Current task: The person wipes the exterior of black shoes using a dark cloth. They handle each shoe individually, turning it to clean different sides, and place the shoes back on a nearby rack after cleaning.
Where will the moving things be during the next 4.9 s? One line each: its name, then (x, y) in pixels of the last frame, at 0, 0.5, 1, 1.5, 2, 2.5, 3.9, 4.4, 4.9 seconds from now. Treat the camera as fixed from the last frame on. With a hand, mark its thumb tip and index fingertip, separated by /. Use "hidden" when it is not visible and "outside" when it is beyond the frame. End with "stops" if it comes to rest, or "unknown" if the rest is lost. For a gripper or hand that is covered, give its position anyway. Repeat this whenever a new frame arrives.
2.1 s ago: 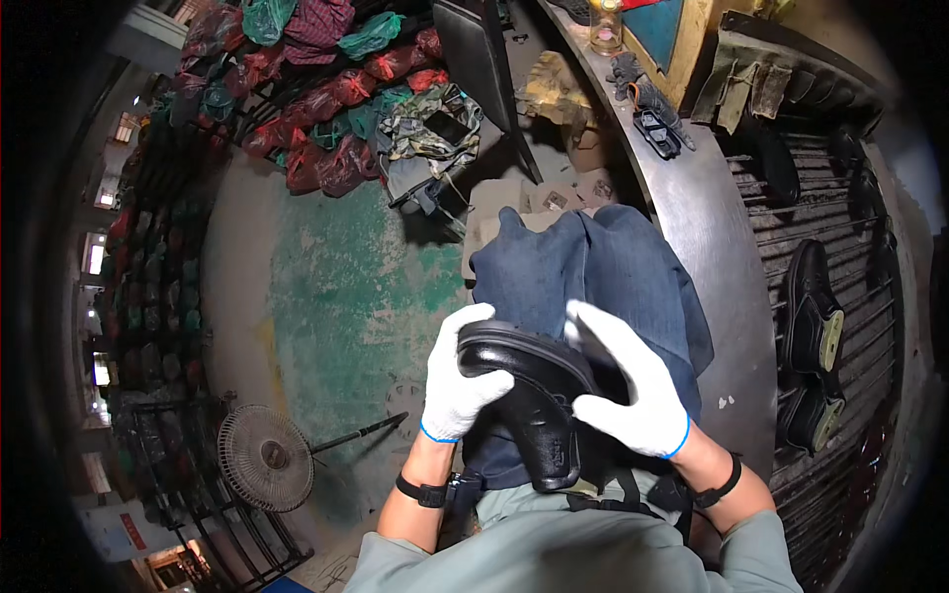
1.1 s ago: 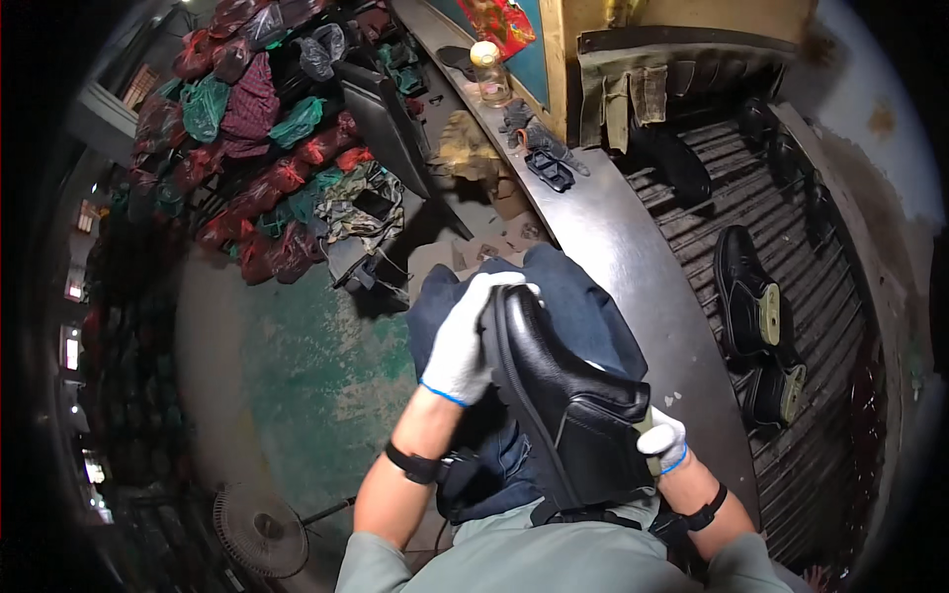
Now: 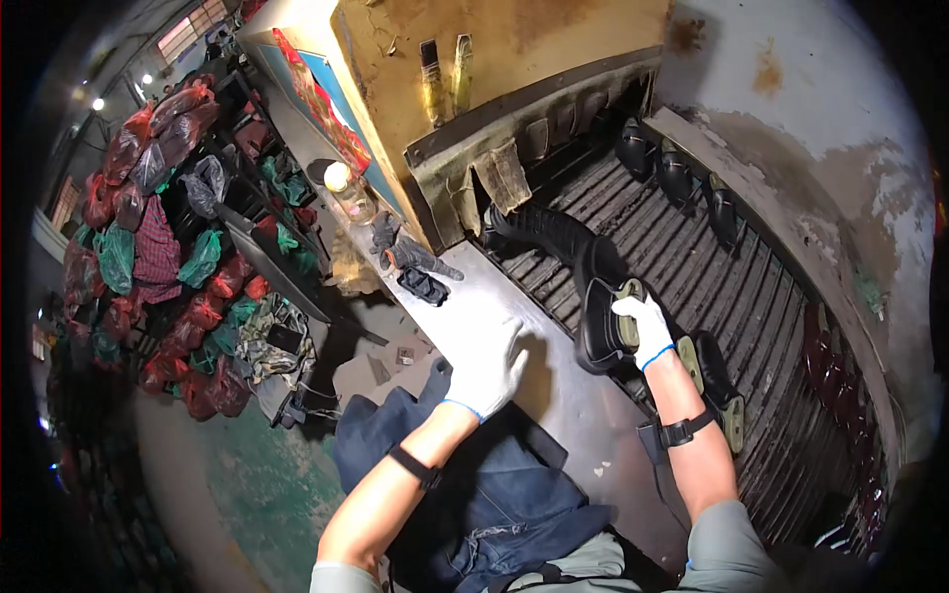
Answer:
black leather shoe: (603, 307) (632, 317) stops
black leather shoe on a last: hidden hidden (498, 213) (528, 249) (518, 446) (401, 538) (443, 512) (425, 500) (394, 481)
black rubber sole: (546, 233) (554, 241) (444, 487) (421, 492) (366, 502) (338, 491) (443, 497) (478, 524) (442, 521)
left hand: (522, 353)/(518, 322) (530, 247)/(523, 243) (435, 483)/(391, 447) (388, 460)/(405, 421) (337, 484)/(351, 409) (312, 518)/(352, 430) (514, 559)/(526, 539) (523, 577)/(527, 552) (432, 541)/(397, 506)
right hand: (618, 307)/(618, 284) (622, 364)/(646, 315) (490, 239)/(536, 216) (555, 273)/(534, 264) (554, 536)/(541, 452) (481, 585)/(465, 517) (394, 472)/(385, 462) (484, 579)/(447, 571) (451, 541)/(443, 501)

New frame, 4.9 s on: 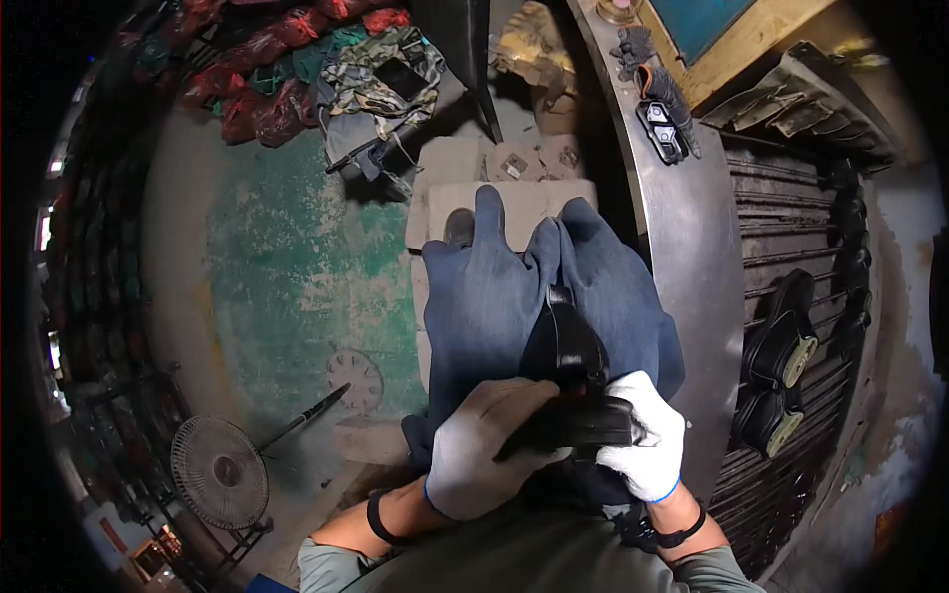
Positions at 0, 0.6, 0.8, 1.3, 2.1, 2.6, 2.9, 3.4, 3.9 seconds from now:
black leather shoe on a last: (564, 356) (564, 359) (564, 410) (585, 429) (518, 413) (562, 455) (567, 429) (711, 371) (793, 300)
black rubber sole: (571, 424) (560, 412) (541, 495) (536, 417) (573, 427) (531, 396) (606, 378) (682, 356) hidden
left hand: (555, 450)/(546, 390) (559, 414)/(536, 365) (586, 536)/(506, 456) (560, 530)/(596, 500) (493, 350)/(560, 363) (569, 455)/(552, 337) (562, 376)/(565, 309) (644, 282)/(656, 259) (635, 283)/(642, 276)
right hand: (582, 461)/(595, 404) (580, 414)/(614, 359) (577, 495)/(606, 462) (632, 444)/(583, 415) (595, 365)/(592, 312) (555, 485)/(573, 348) (571, 526)/(611, 410) (742, 408)/(736, 387) (751, 162)/(795, 152)

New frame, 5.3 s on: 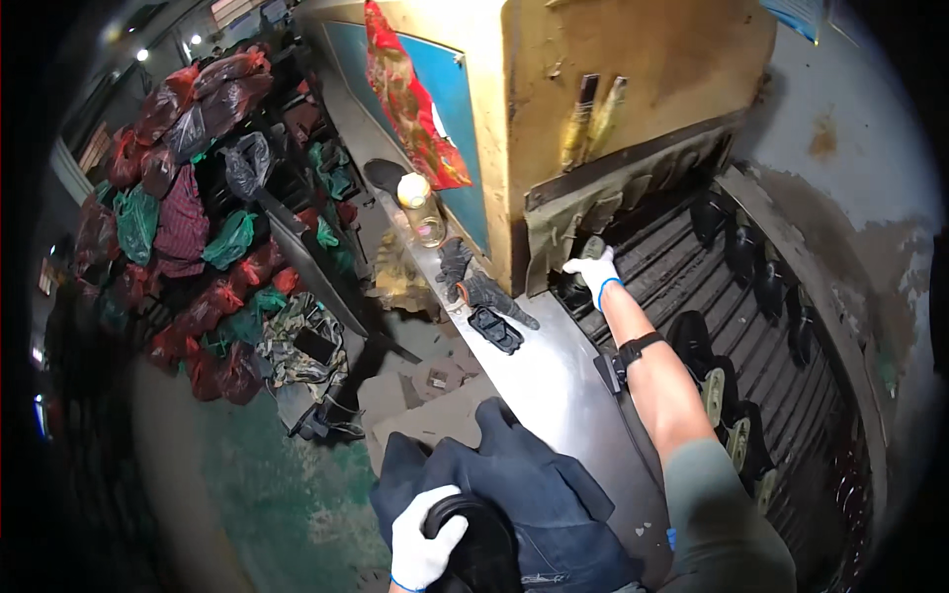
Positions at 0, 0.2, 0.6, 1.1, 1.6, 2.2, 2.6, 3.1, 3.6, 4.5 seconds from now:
black leather shoe on a last: (584, 270) (588, 276) (643, 365) (593, 520) (493, 592) (480, 587) (473, 566) (494, 554) (474, 549) (475, 555)
black rubber sole: (477, 551) (473, 538) (478, 567) (461, 564) (417, 556) (421, 542) (461, 544) outside outside (487, 576)
left hand: (471, 527)/(446, 486) (459, 505)/(460, 470) (439, 529)/(457, 490) (405, 550)/(445, 494) (398, 584)/(439, 498) outside/(439, 502) outside outside/(555, 585) outside/(491, 583) (481, 570)/(451, 555)
right hand: (570, 263)/(609, 247) (578, 263)/(604, 248) (665, 394)/(648, 374) outside/(624, 518) outside/(552, 577) outside/(530, 573) (500, 579)/(483, 513) outside outside (500, 573)/(495, 528)

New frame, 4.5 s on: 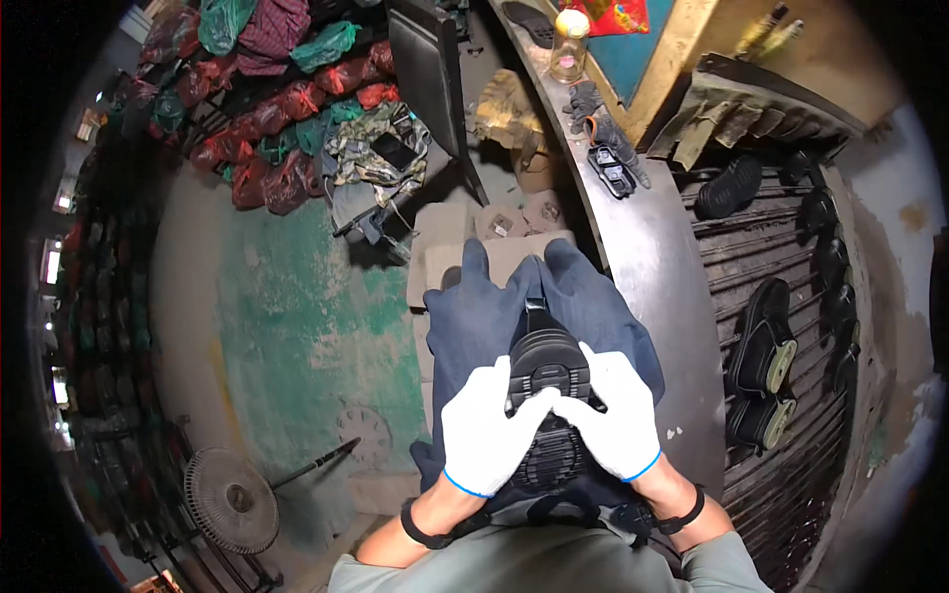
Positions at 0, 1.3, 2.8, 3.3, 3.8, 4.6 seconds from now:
black leather shoe on a last: (544, 378) (593, 391) (545, 417) (577, 441) (632, 423) (762, 337)
black rubber sole: (549, 408) (549, 386) (496, 356) (535, 445) hidden hidden
black rubber sole: (728, 187) (728, 187) (728, 187) (728, 187) (728, 187) (743, 200)
left hand: (545, 398)/(517, 371) (491, 420)/(551, 414) (528, 377)/(492, 321) (546, 351)/(557, 324) (608, 336)/(605, 306) (573, 362)/(578, 346)
right hand: (559, 410)/(580, 348) (628, 454)/(601, 381) (567, 505)/(575, 399) (623, 503)/(592, 399) (657, 477)/(645, 386) (709, 218)/(742, 201)

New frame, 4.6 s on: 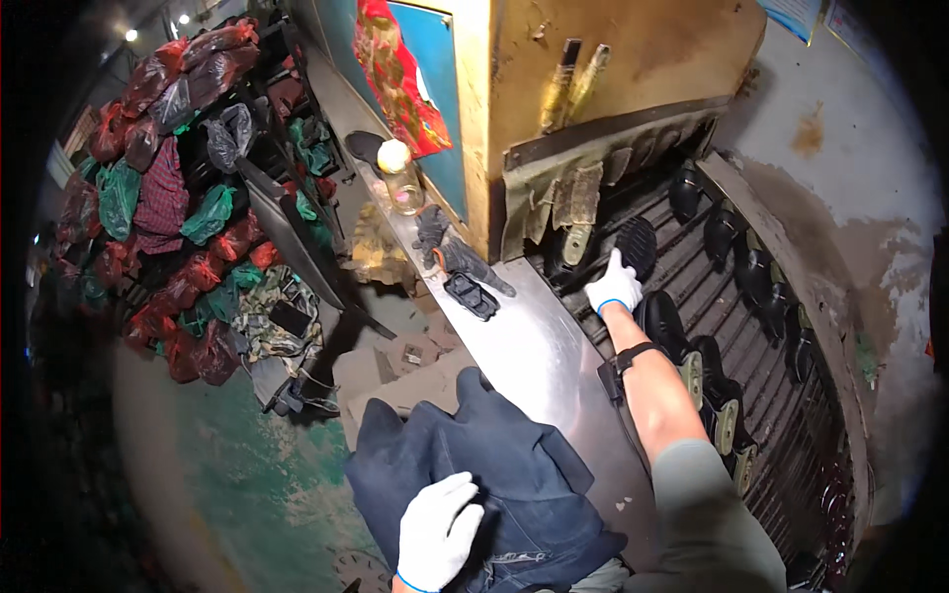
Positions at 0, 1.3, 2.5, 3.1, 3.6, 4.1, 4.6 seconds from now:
black leather shoe on a last: (571, 249) (571, 249) (584, 511) outside outside (438, 592) (458, 558)
black rubber sole: (629, 255) (475, 525) (449, 565) (386, 567) (391, 538) (367, 586) (469, 542)
left hand: (476, 507)/(477, 491) (443, 488)/(459, 448) (415, 509)/(443, 441) (376, 572)/(425, 462) (377, 580)/(432, 461) outside/(428, 515) (524, 578)/(544, 560)
right hand: (603, 284)/(632, 250) (656, 313)/(654, 287) (634, 518)/(578, 469) outside/(537, 539) outside/(527, 530) (490, 565)/(484, 496) (471, 516)/(449, 495)

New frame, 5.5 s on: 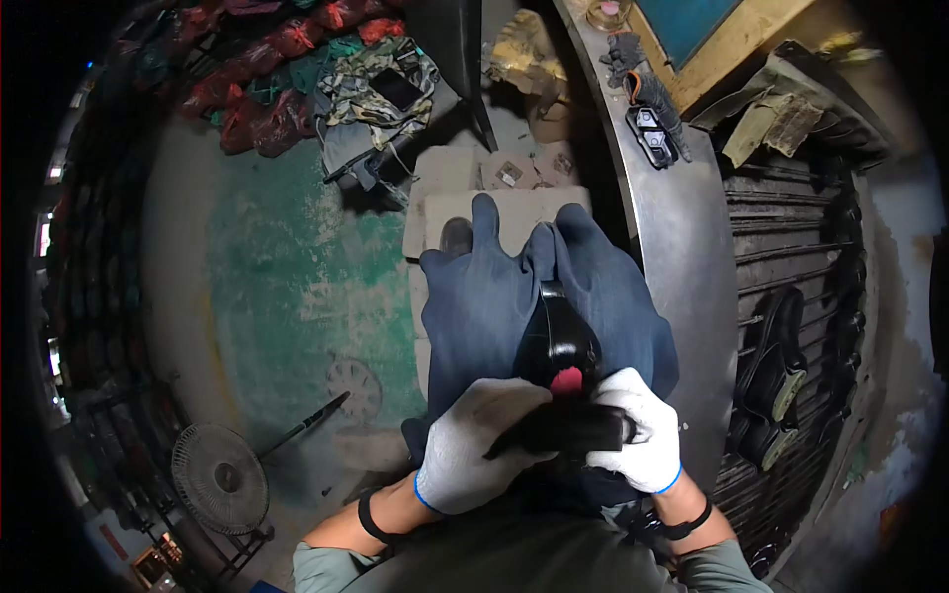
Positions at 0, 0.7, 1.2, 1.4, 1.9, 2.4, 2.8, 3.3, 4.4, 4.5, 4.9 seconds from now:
black leather shoe on a last: (559, 356) (562, 387) (571, 435) (577, 451) (526, 451) (541, 505) (578, 473) (755, 348) (828, 323) stops
black rubber sole: (564, 428) (554, 425) (518, 402) (527, 439) (569, 434) (512, 423) (651, 371) (733, 329) hidden hidden hidden
black rubber sole: hidden hidden hidden hidden hidden hidden hidden hidden (714, 341) (640, 369) (573, 381)
left hand: (544, 450)/(546, 397) (567, 428)/(522, 387) (540, 526)/(564, 496) (532, 486)/(511, 418) (474, 373)/(544, 378) (545, 481)/(518, 372) (578, 414)/(565, 363) (626, 376)/(636, 325) (639, 308)/(665, 293) (623, 326)/(634, 293) (569, 361)/(544, 287)
right hand: (582, 468)/(587, 408) (575, 426)/(609, 377) (627, 451)/(573, 422) (643, 467)/(587, 433) (577, 417)/(581, 363) (541, 569)/(582, 424) (574, 540)/(603, 433) (784, 379)/(781, 364) (678, 457)/(691, 437) (640, 493)/(656, 455) (735, 169)/(767, 175)

